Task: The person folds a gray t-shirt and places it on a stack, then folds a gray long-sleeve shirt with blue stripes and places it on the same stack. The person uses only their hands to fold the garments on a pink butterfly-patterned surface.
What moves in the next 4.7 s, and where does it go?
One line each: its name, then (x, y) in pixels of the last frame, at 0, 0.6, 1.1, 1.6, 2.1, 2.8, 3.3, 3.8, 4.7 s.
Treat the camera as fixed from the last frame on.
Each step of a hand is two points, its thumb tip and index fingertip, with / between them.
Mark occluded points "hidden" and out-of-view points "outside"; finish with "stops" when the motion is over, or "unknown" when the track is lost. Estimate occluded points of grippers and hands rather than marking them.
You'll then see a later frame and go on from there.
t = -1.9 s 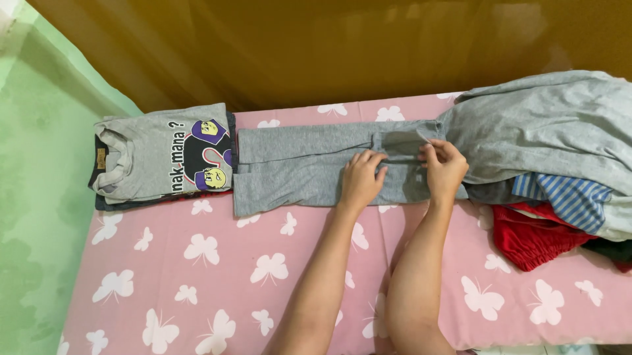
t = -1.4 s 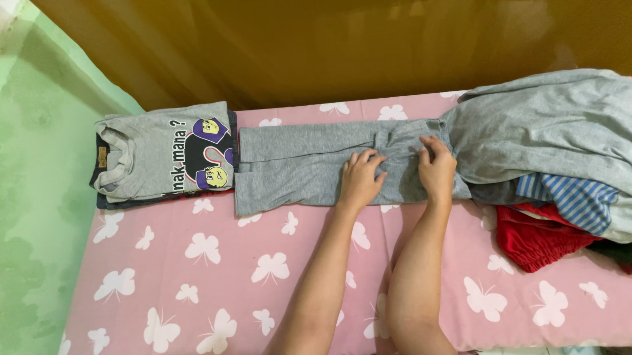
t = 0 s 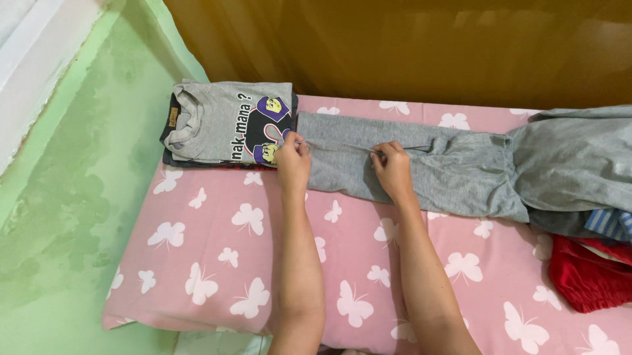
gray Yogyakarta t-shirt: (410, 168) (407, 164) (403, 161) (404, 161) (409, 165) (399, 166) (400, 165) (397, 164) (377, 161)
left hand: (302, 146)/(302, 143) (298, 179)/(295, 182) (286, 183)/(287, 184) (279, 172)/(278, 172) (354, 145)/(354, 146) (471, 197)/(473, 176) (472, 193)/(474, 171) (488, 192)/(476, 167) (418, 163)/(435, 127)
right hand: (373, 155)/(373, 151) (341, 168)/(340, 164) (315, 185)/(313, 176) (310, 181)/(308, 180) (431, 147)/(430, 143) (496, 182)/(512, 168) (492, 178)/(496, 153) (493, 174)/(488, 145) (438, 159)/(432, 138)

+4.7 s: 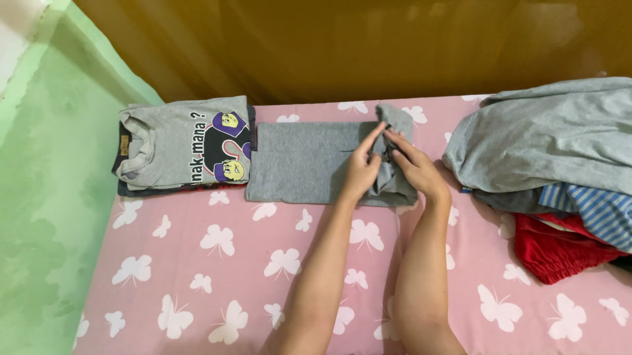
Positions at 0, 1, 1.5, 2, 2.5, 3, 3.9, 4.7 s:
gray Yogyakarta t-shirt: (338, 163) (302, 159) (294, 159) (305, 156) (304, 157) (303, 158) (333, 156) (340, 155)
left hand: (376, 159)/(385, 122) (252, 161)/(261, 136) (257, 143)/(262, 129) (297, 150)/(293, 134) (295, 148)/(289, 134) (283, 151)/(286, 146) (293, 154)/(291, 146) (304, 163)/(302, 144)
right hand: (394, 153)/(385, 133) (272, 183)/(264, 165) (278, 166)/(275, 151) (315, 154)/(320, 135) (315, 155)/(319, 135) (328, 153)/(334, 139) (375, 148)/(369, 132) (380, 159)/(370, 134)

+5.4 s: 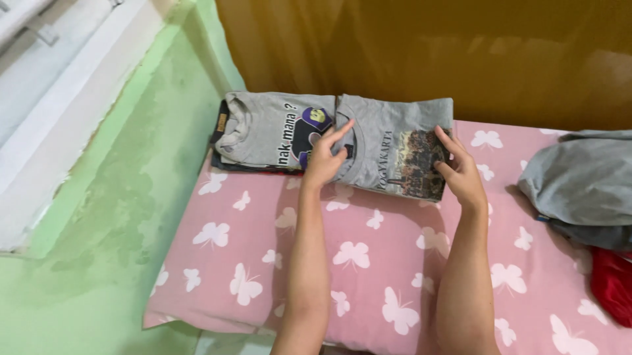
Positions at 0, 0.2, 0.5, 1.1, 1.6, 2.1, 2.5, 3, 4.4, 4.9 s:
gray Yogyakarta t-shirt: (391, 147) (354, 134) (282, 126) (280, 130) (282, 129) (281, 129) (280, 136) stops
left hand: (346, 149)/(356, 118) (304, 141)/(312, 109) (235, 134)/(238, 103) (227, 124)/(229, 106) (267, 120)/(260, 107) (268, 122)/(261, 110) (274, 137)/(269, 125) (402, 177)/(406, 168) (529, 215)/(521, 183) (508, 199)/(509, 185)
right hand: (437, 163)/(437, 125) (399, 150)/(399, 111) (326, 143)/(321, 105) (320, 135)/(315, 112) (280, 132)/(289, 114) (275, 129)/(288, 112) (306, 135)/(309, 123) (434, 169)/(433, 160) (525, 204)/(526, 198) (517, 208)/(519, 204)

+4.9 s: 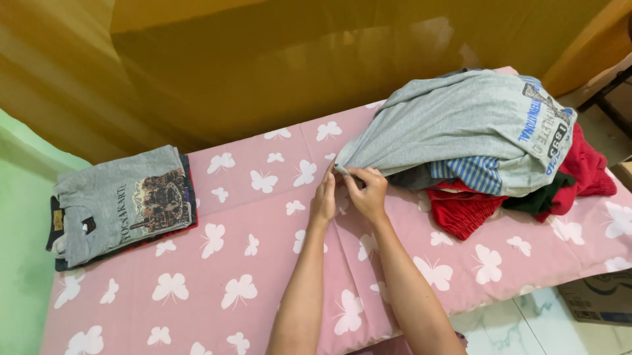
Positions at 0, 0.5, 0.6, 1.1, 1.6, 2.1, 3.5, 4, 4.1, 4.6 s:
gray Base Camp shirt with blue striped sleeves: (469, 128) (466, 126) (467, 126) (471, 130) (459, 135) (446, 141) (408, 170) (370, 187) (361, 190) (334, 201)
left hand: (330, 172)/(335, 158) (315, 168)/(333, 152) (311, 166)/(335, 154) (315, 162)/(331, 159) (293, 167)/(310, 162) (272, 175)/(288, 169) (244, 199)/(244, 191) (216, 221)/(213, 211) (211, 227)/(209, 216) (186, 241)/(183, 229)
right hand: (343, 176)/(342, 172) (335, 186)/(333, 183) (334, 188)/(332, 185) (330, 191)/(328, 188) (317, 198)/(313, 193) (303, 205)/(294, 204) (278, 216)/(273, 213) (246, 233)/(244, 230) (242, 236)/(239, 234) (218, 253)/(215, 251)

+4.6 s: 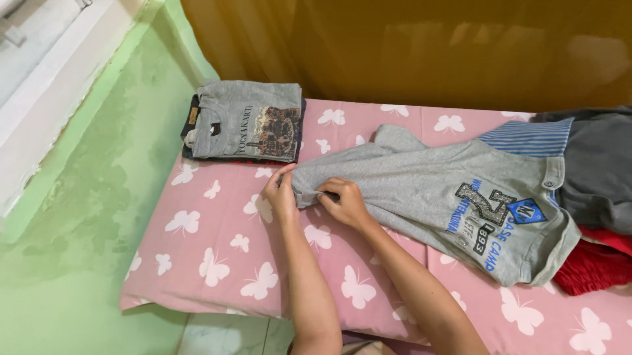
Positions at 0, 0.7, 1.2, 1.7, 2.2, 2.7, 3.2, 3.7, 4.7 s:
gray Base Camp shirt with blue striped sleeves: (447, 193) (412, 194) (424, 192) (430, 191) (427, 194) (427, 192) (426, 191) (412, 183) (410, 182)
left hand: (292, 174)/(293, 163) (266, 176)/(265, 166) (331, 153)/(333, 146) (357, 136)/(359, 131) (369, 138)/(370, 137) (377, 139)/(383, 132) (352, 129)/(354, 125) (324, 125)/(321, 122) (375, 132)/(376, 124)
right hand: (318, 195)/(316, 192) (296, 201)/(293, 200) (354, 161)/(348, 161) (398, 142)/(396, 139) (393, 144)/(396, 136) (392, 147)/(384, 135) (397, 141)/(397, 136) (376, 132)/(373, 115) (418, 135)/(413, 128)

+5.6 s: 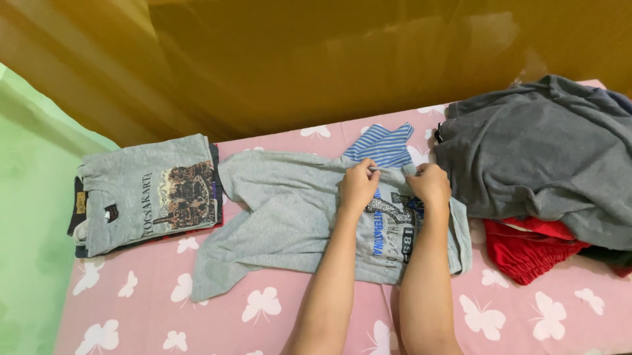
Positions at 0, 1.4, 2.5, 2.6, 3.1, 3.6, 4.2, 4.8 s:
gray Base Camp shirt with blue striped sleeves: (341, 215) (328, 208) (323, 210) (323, 209) (322, 208) (319, 209) stops
left hand: (379, 174)/(379, 171) (367, 165)/(365, 157) (268, 187)/(263, 174) (267, 188)/(264, 183) (267, 189)/(260, 182) (237, 198)/(226, 191) (227, 199)/(220, 192) (221, 197)/(217, 188)
right hand: (409, 177)/(417, 174) (389, 152)/(395, 133) (283, 167)/(279, 160) (279, 167)/(274, 160) (271, 180)/(266, 158) (246, 191)/(244, 189) (231, 208)/(228, 196) (242, 196)/(237, 188)

